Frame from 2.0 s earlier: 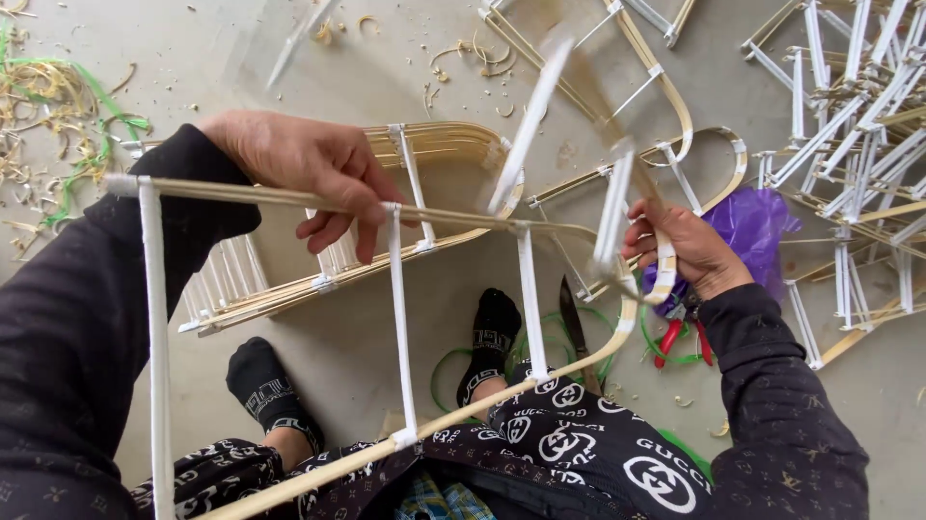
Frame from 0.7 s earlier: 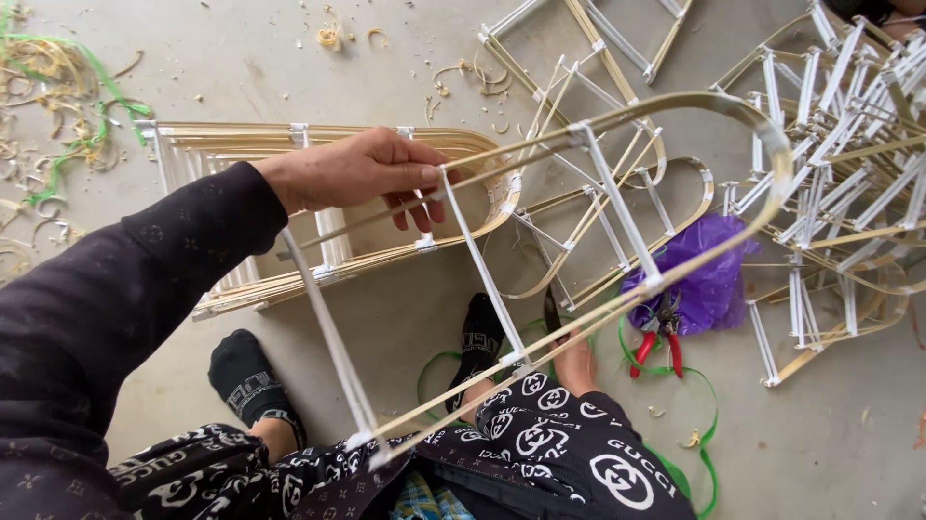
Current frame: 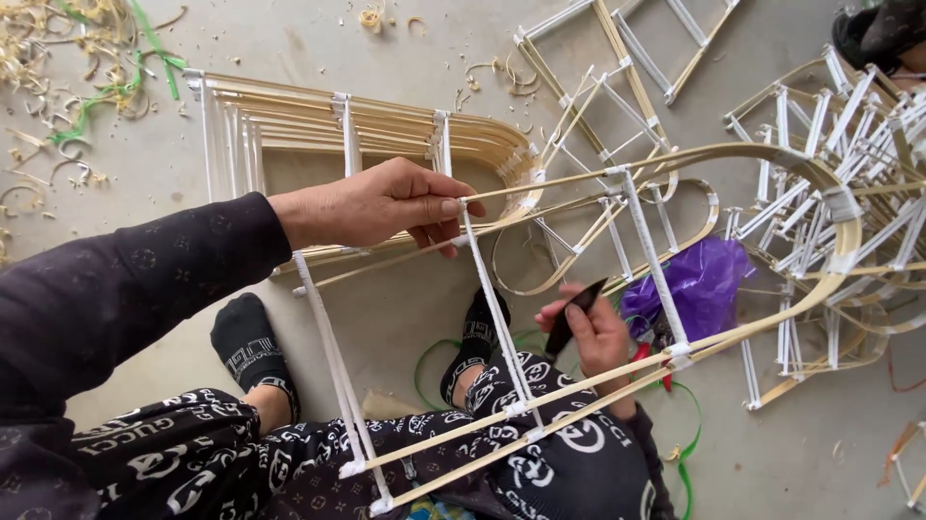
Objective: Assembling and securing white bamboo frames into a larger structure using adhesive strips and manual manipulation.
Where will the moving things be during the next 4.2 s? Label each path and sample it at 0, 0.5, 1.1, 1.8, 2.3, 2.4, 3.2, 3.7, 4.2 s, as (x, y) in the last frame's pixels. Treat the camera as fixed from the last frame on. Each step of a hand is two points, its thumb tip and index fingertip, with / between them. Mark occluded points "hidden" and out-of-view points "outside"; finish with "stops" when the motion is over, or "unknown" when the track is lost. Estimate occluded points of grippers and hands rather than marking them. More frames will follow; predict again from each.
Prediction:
arched bamboo frame with white rungs: (521, 300) (473, 310) (452, 316) (446, 307) (446, 292) (461, 276) (537, 197) (479, 256) (434, 308)
dark-bladed knife with wooden handle: (567, 321) (482, 316) (481, 295) (485, 283) (481, 269) (485, 255) (579, 279) (646, 295) (660, 350)
left hand: (457, 204)/(484, 216) (410, 232)/(423, 230) (355, 262)/(388, 224) (352, 244)/(381, 214) (367, 230)/(388, 204) (386, 216)/(405, 197) (469, 176)/(488, 171) (412, 184)/(434, 188) (404, 234)/(423, 233)
right hand: (574, 308)/(562, 293) (474, 257)/(465, 210) (495, 238)/(483, 194) (503, 207)/(495, 167) (497, 199)/(517, 178) (505, 183)/(525, 163) (553, 104)/(576, 71) (649, 175)/(614, 157) (617, 231)/(569, 209)

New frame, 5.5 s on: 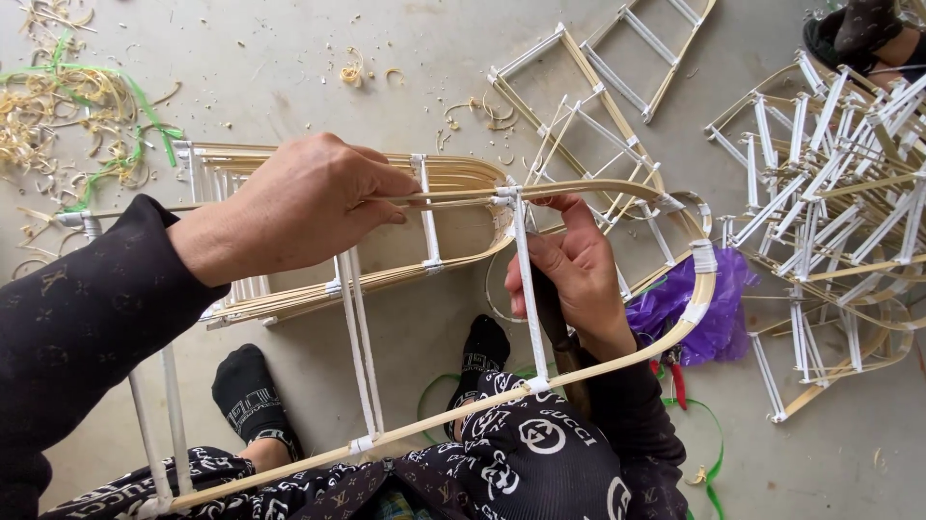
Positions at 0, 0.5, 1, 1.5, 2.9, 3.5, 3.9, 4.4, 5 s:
arched bamboo frame with white rungs: (379, 325) (374, 335) (364, 333) (358, 321) (390, 346) (391, 343) (378, 346) (350, 298) (337, 359)
dark-bladed knife with wooden handle: (554, 318) (551, 312) (562, 307) (555, 298) (641, 260) (648, 250) (593, 233) (608, 305) (556, 336)
left hand: (401, 213)/(417, 194) (397, 229)/(415, 214) (381, 229)/(394, 214) (378, 223)/(391, 207) (384, 270)/(392, 258) (383, 273)/(391, 260) (389, 271)/(400, 260) (365, 251)/(379, 245) (385, 289)/(396, 282)
right hand: (533, 236)/(532, 199) (530, 239)/(524, 203) (566, 226)/(558, 200) (568, 225)/(568, 203) (549, 211)/(543, 177) (548, 223)/(531, 196) (568, 208)/(565, 177) (620, 225)/(596, 217) (515, 254)/(501, 215)

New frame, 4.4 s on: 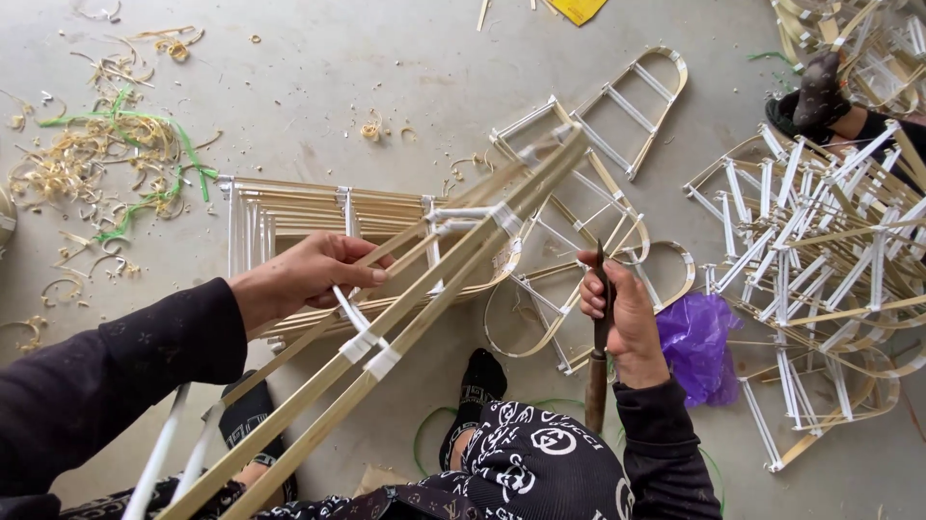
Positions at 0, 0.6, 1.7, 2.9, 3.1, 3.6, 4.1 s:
arched bamboo frame with white rungs: (365, 318) (352, 369) (316, 397) (311, 400) (319, 358) (336, 392) (327, 406)
dark-bladed knife with wooden handle: (602, 335) (552, 356) (561, 349) (555, 297) (561, 315) (554, 334) (572, 350)
left hand: (381, 275)/(393, 271) (398, 309)/(407, 305) (358, 337)/(371, 334) (368, 344)/(387, 341) (359, 329)/(380, 324) (362, 339)/(376, 334) (363, 346)/(375, 341)
right hand: (611, 262)/(589, 254) (515, 280)/(503, 247) (542, 274)/(537, 266) (530, 277)/(549, 254) (577, 253)/(605, 227) (528, 255)/(537, 231) (549, 252)/(547, 246)

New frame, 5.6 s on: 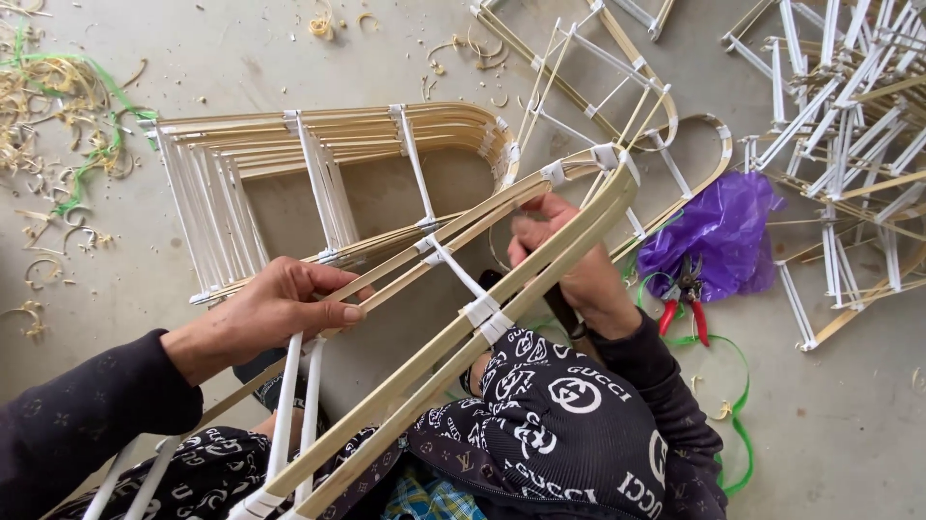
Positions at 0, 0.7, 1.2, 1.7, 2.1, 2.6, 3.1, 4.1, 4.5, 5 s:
arched bamboo frame with white rungs: (318, 393) (321, 327) (295, 215) (275, 173) (319, 175) (295, 142) (303, 158) (309, 163) (326, 168) (326, 168)
arched bamboo frame with white rungs: (576, 130) (576, 130) (576, 130) (576, 130) (576, 130) (576, 130) (576, 130) (576, 130) (598, 135) (660, 36)
dark-bladed knife with wooden handle: (567, 318) (550, 304) hidden hidden hidden hidden hidden hidden hidden hidden
left hand: (356, 316)/(376, 303) (348, 277)/(360, 271) (248, 116)/(251, 93) (301, 82)/(322, 82) (147, 140)/(61, 90) (193, 213)/(178, 178) (211, 240)/(204, 202) (221, 250)/(188, 194) (204, 238)/(157, 197) (164, 221)/(145, 207)
right hand: (515, 223)/(503, 211) (527, 235)/(528, 219) (600, 277)/(598, 264) (542, 109)/(542, 99) (529, 133)/(521, 108) (527, 140)/(524, 118) (526, 142)/(526, 107) (521, 145)/(521, 122) (612, 186)/(625, 206) (737, 90)/(738, 92)

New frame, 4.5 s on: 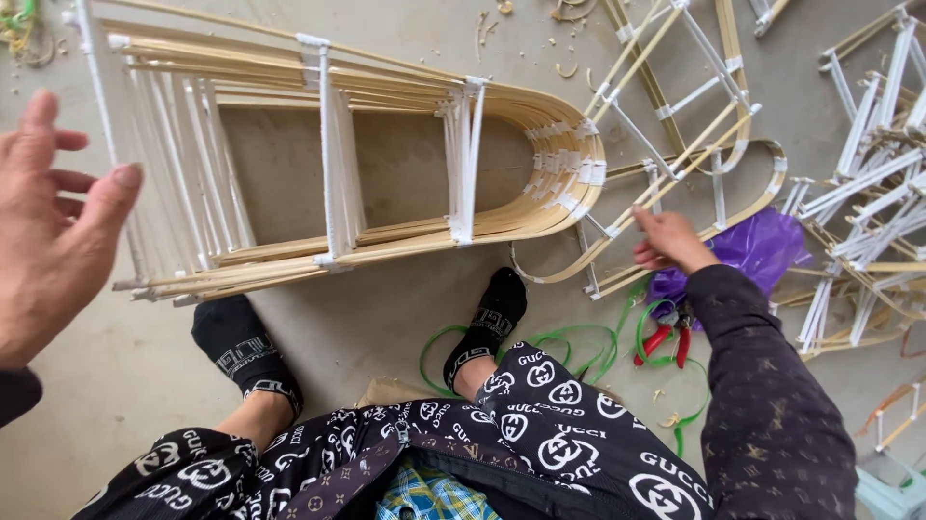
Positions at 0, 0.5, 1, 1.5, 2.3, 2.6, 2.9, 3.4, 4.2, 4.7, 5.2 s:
arched bamboo frame with white rungs: (644, 144) (770, 69) (761, 165) (403, 179) (336, 38) (351, 42) outside hidden outside outside (632, 414)
left hand: (139, 176)/(61, 96) (72, 135)/(38, 97) outside outside/(128, 43) outside outside unknown
right hand: (636, 208)/(637, 228) (815, 169)/(813, 171) (832, 111)/(792, 92) (614, 153)/(580, 118) (764, 102)/(696, 88) (745, 94)/(706, 71) (788, 66)/(744, 39) outside outside outside (703, 455)/(690, 405)

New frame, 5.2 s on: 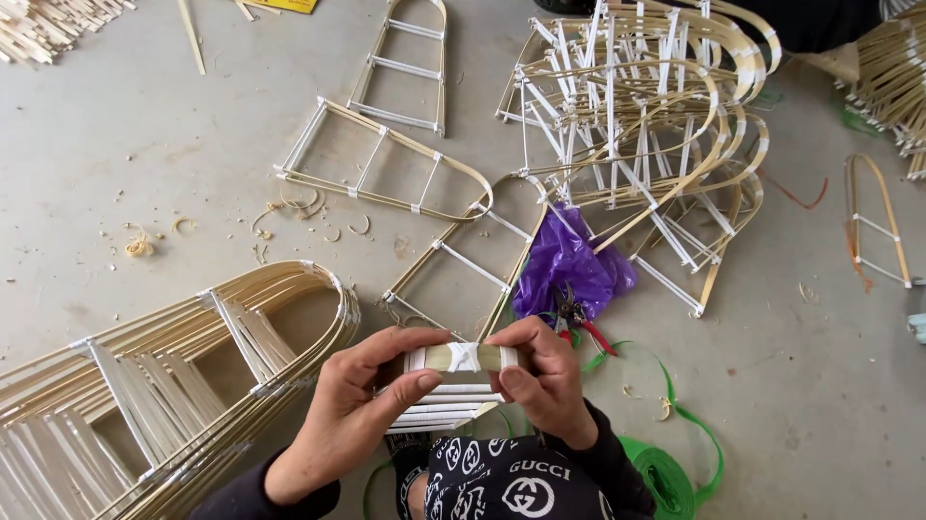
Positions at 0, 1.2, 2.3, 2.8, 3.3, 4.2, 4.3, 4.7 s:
arched bamboo frame with white rungs: (451, 387) (424, 389) (433, 399) (483, 386) (482, 426) (468, 437) (469, 440) (447, 444)
left hand: (436, 381)/(447, 345) (406, 382)/(404, 344) (393, 399)/(404, 367) (424, 456)/(433, 454) outside/(424, 519) outside outside outside/(421, 511)
right hand: (512, 368)/(500, 344) (483, 367)/(484, 332) (504, 374)/(501, 338) (435, 453)/(455, 432) outside outside outside outside

